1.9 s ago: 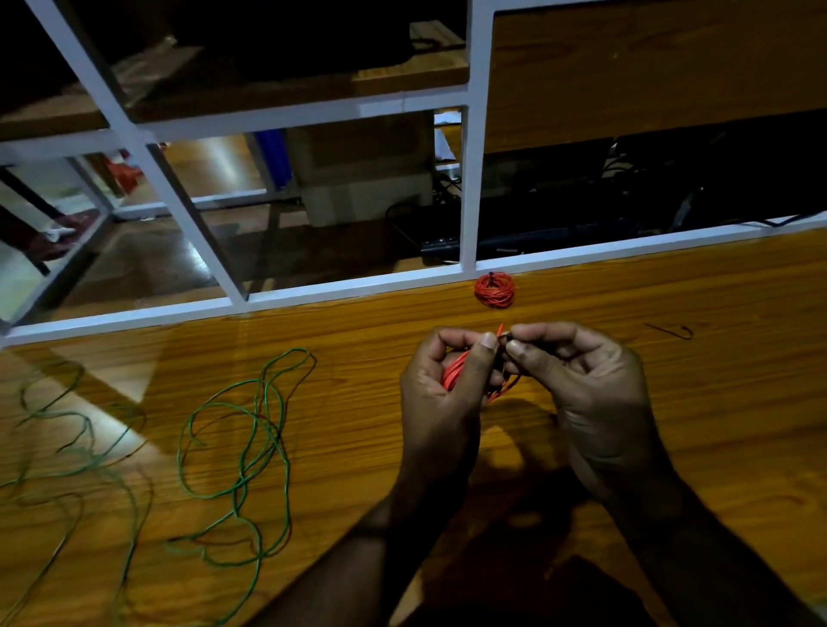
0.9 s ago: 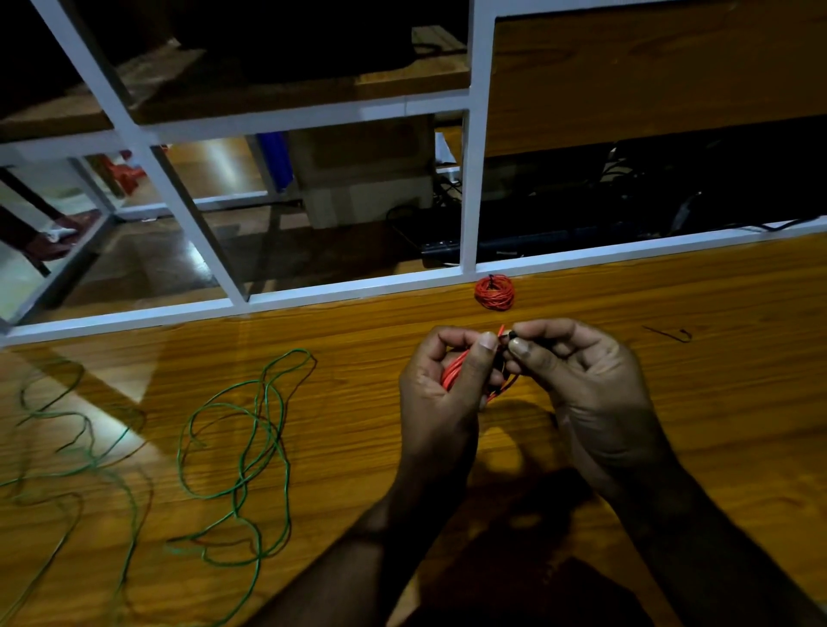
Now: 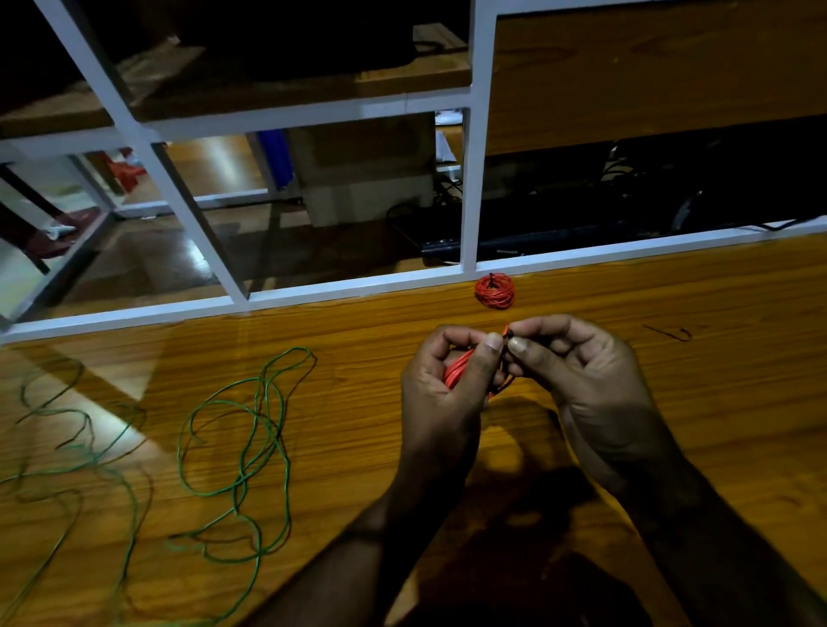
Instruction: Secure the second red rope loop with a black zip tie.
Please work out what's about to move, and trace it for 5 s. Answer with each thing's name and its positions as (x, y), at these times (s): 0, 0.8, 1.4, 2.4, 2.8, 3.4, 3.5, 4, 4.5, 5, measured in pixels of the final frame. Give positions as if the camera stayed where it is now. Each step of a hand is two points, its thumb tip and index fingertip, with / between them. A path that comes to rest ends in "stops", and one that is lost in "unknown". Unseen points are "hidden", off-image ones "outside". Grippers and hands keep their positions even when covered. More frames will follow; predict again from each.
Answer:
red rope coil: (470, 367) (467, 368) (476, 374) (471, 380) (476, 370) (459, 365) (460, 361) (456, 355) (457, 355) (462, 352)
black zip tie: (508, 336) (504, 338) (504, 341) (499, 350) (499, 341) (491, 338) (492, 328) (494, 317) (498, 320) (509, 317)
left hand: (494, 338)/(497, 344) (492, 338)/(495, 345) (495, 341)/(497, 347) (488, 345)/(489, 351) (511, 362)/(500, 346) (479, 341)/(481, 330) (479, 336)/(483, 327) (474, 329)/(480, 320) (480, 328)/(481, 320) (493, 330)/(496, 318)
right hand: (520, 346)/(513, 327) (514, 347)/(510, 330) (515, 348)/(511, 333) (507, 353)/(498, 335) (511, 342)/(505, 333) (500, 337)/(492, 326) (504, 328)/(508, 308) (493, 332)/(518, 304) (495, 325)/(523, 305) (513, 325)/(537, 305)

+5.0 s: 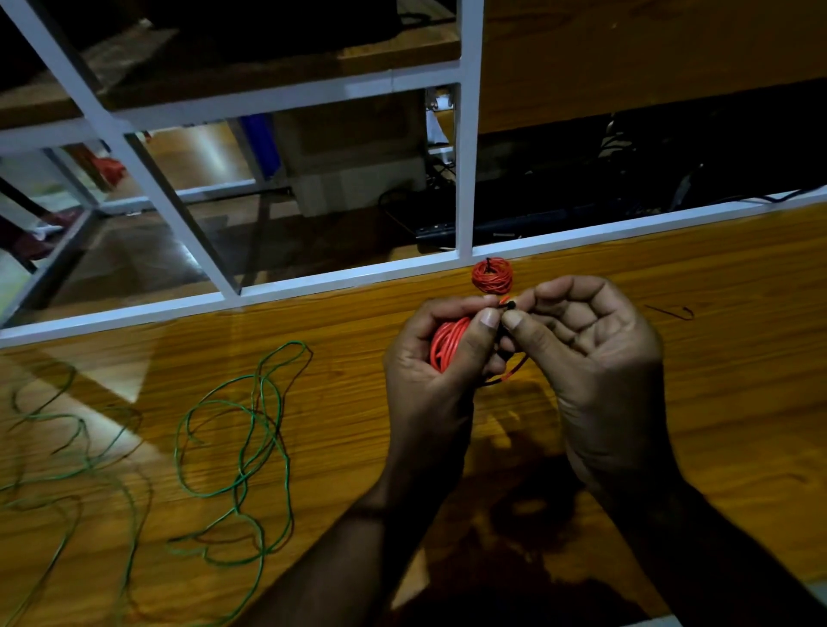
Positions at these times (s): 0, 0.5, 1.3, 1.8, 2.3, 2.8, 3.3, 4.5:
red rope coil: (460, 345) (462, 346) (473, 354) (477, 358) stops
left hand: (491, 320)/(495, 307) (490, 318)/(494, 307) (489, 320)/(491, 310) (494, 322)/(497, 319) (500, 322)/(502, 319) (501, 322)/(503, 321) (499, 325)/(501, 323) (480, 318)/(480, 317)
right hand: (513, 314)/(538, 292) (513, 314)/(541, 293) (514, 318)/(562, 302) (517, 324)/(557, 301) (513, 322)/(558, 302) (514, 324)/(559, 302) (512, 325)/(557, 303) (497, 317)/(538, 295)

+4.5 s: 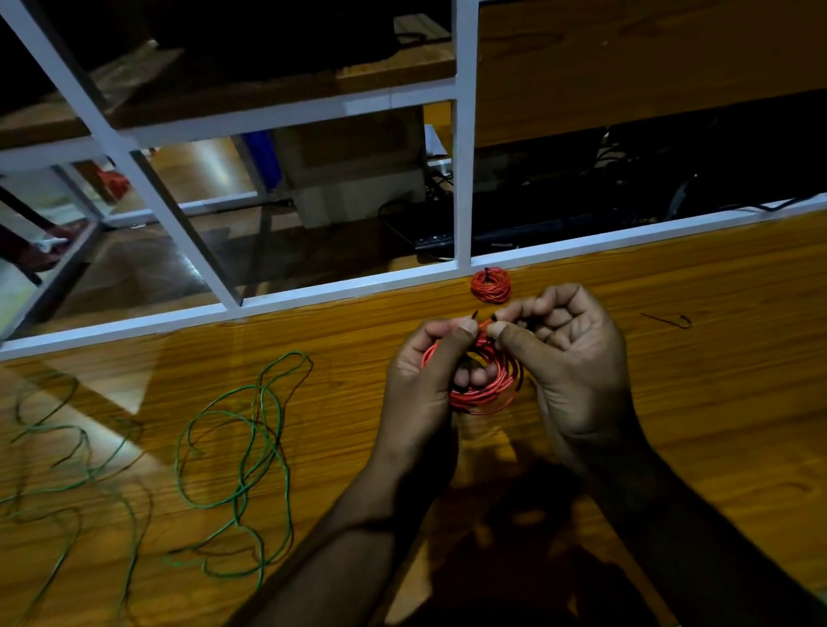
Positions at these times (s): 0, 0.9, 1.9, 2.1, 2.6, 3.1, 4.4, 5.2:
red rope coil: (476, 372) (462, 357) stops
left hand: (476, 328)/(477, 328) (464, 317)/(470, 312) (473, 318)/(475, 309) stops
right hand: (493, 328)/(533, 305) (484, 309)/(516, 292) (496, 316)/(532, 300) (495, 314)/(531, 299) (495, 318)/(528, 302) (497, 318)/(530, 303) (490, 319)/(525, 303) (491, 320)/(523, 299)

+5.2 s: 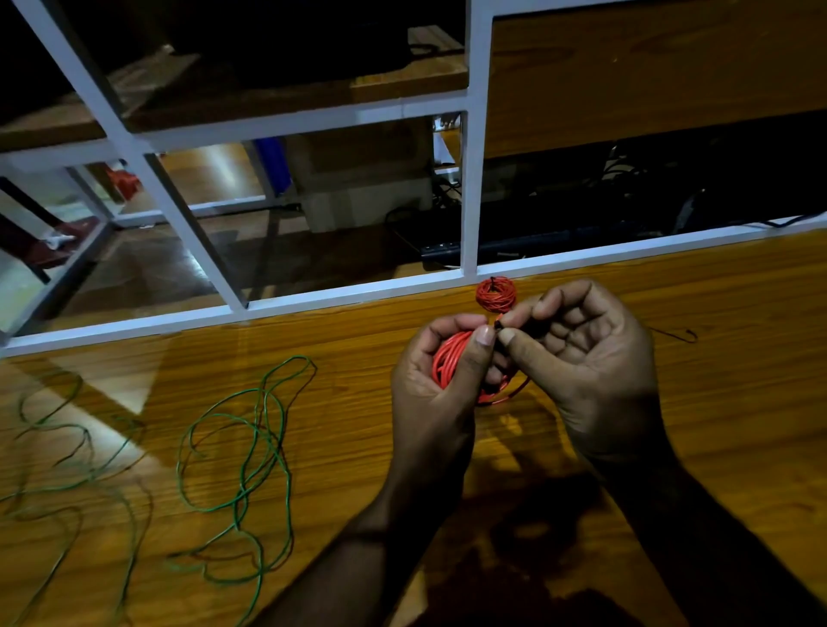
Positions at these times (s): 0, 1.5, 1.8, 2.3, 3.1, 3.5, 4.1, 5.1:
right hand: (501, 332)/(533, 313) (516, 323)/(551, 284) (522, 325)/(555, 284) (506, 324)/(554, 285) (510, 331)/(546, 296) (513, 328)/(549, 299) (515, 329)/(549, 294) (498, 335)/(514, 300)

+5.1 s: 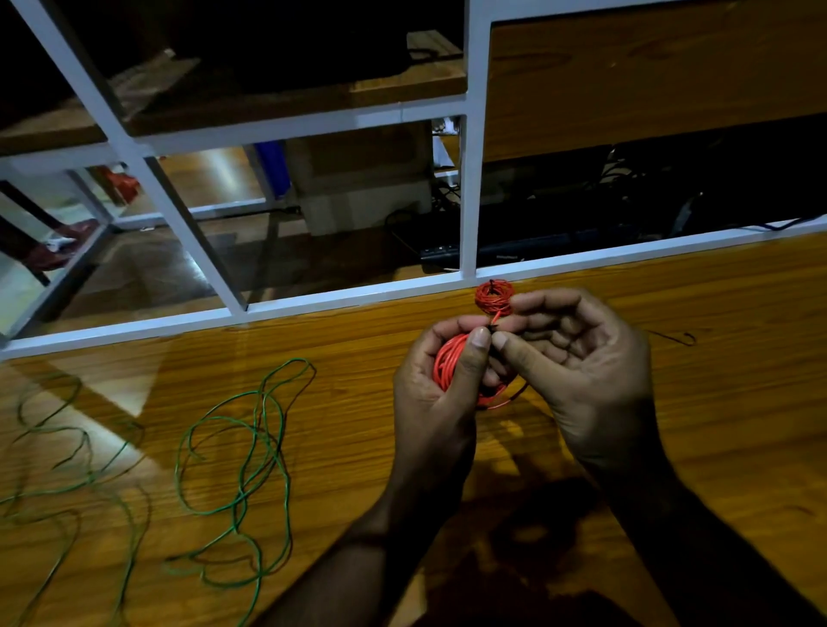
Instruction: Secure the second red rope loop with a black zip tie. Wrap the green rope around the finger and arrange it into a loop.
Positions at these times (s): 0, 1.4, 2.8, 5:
red rope coil: (469, 368) (478, 376) (501, 341) (432, 302)
black zip tie: (492, 332) (494, 350) (475, 310) (422, 290)
left hand: (482, 337)/(488, 324) (485, 356)/(495, 346) (478, 320)/(482, 323) (594, 337)/(594, 334)
right hand: (495, 338)/(512, 304) (506, 332)/(497, 328) (510, 332)/(495, 327) (634, 341)/(629, 328)

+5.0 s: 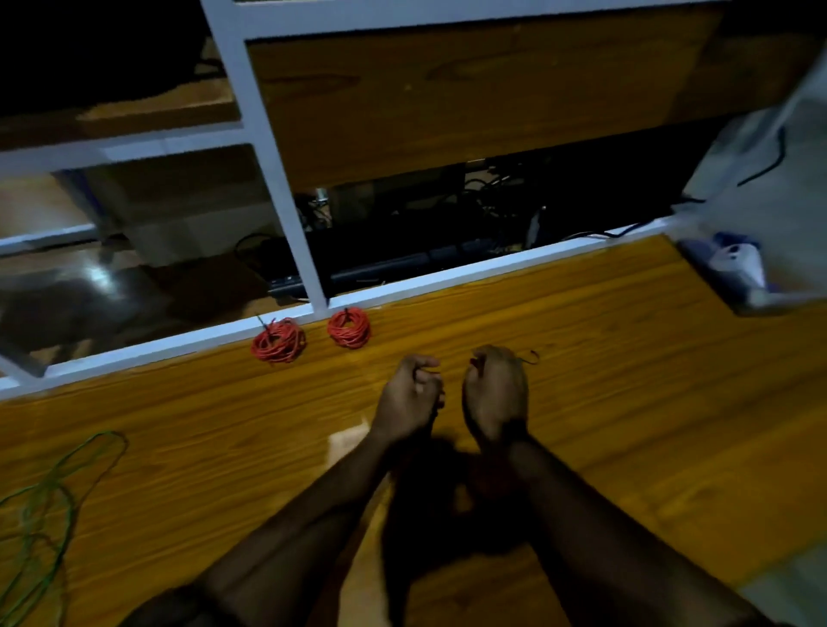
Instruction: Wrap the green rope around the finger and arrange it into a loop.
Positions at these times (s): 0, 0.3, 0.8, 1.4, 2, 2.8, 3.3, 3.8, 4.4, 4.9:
green rope: (39, 517) (39, 517) (39, 517) (39, 517) (39, 517) (65, 576) (4, 577) (58, 561) (77, 612) outside
left hand: (431, 374)/(433, 369) (477, 385)/(480, 381) (357, 404)/(359, 393) (122, 506)/(126, 490) outside outside outside outside outside outside
right hand: (477, 369)/(474, 355) (524, 382)/(508, 366) (399, 422)/(391, 430) (197, 514)/(191, 519) outside outside/(0, 590) (50, 530)/(39, 498) outside outside outside

